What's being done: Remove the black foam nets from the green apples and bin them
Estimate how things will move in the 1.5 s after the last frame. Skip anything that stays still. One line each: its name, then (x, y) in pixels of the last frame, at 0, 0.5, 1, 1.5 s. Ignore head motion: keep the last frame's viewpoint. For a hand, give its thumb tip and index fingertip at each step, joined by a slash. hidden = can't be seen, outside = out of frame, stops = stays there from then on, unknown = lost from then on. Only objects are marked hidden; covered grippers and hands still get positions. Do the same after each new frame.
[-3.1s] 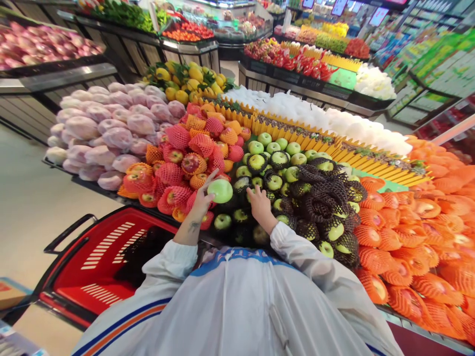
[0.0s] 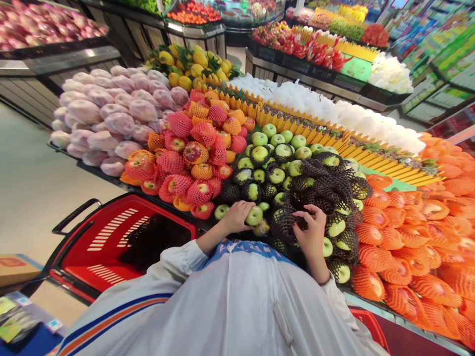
black foam net: (284, 223) (272, 231) (258, 222) (253, 214)
left hand: (254, 228)/(255, 206) (256, 226)/(265, 210) (250, 216)/(252, 214) (245, 206)/(245, 206)
right hand: (297, 221)/(294, 215) (287, 229)/(295, 234) (265, 228)/(270, 230) (268, 217)/(261, 217)

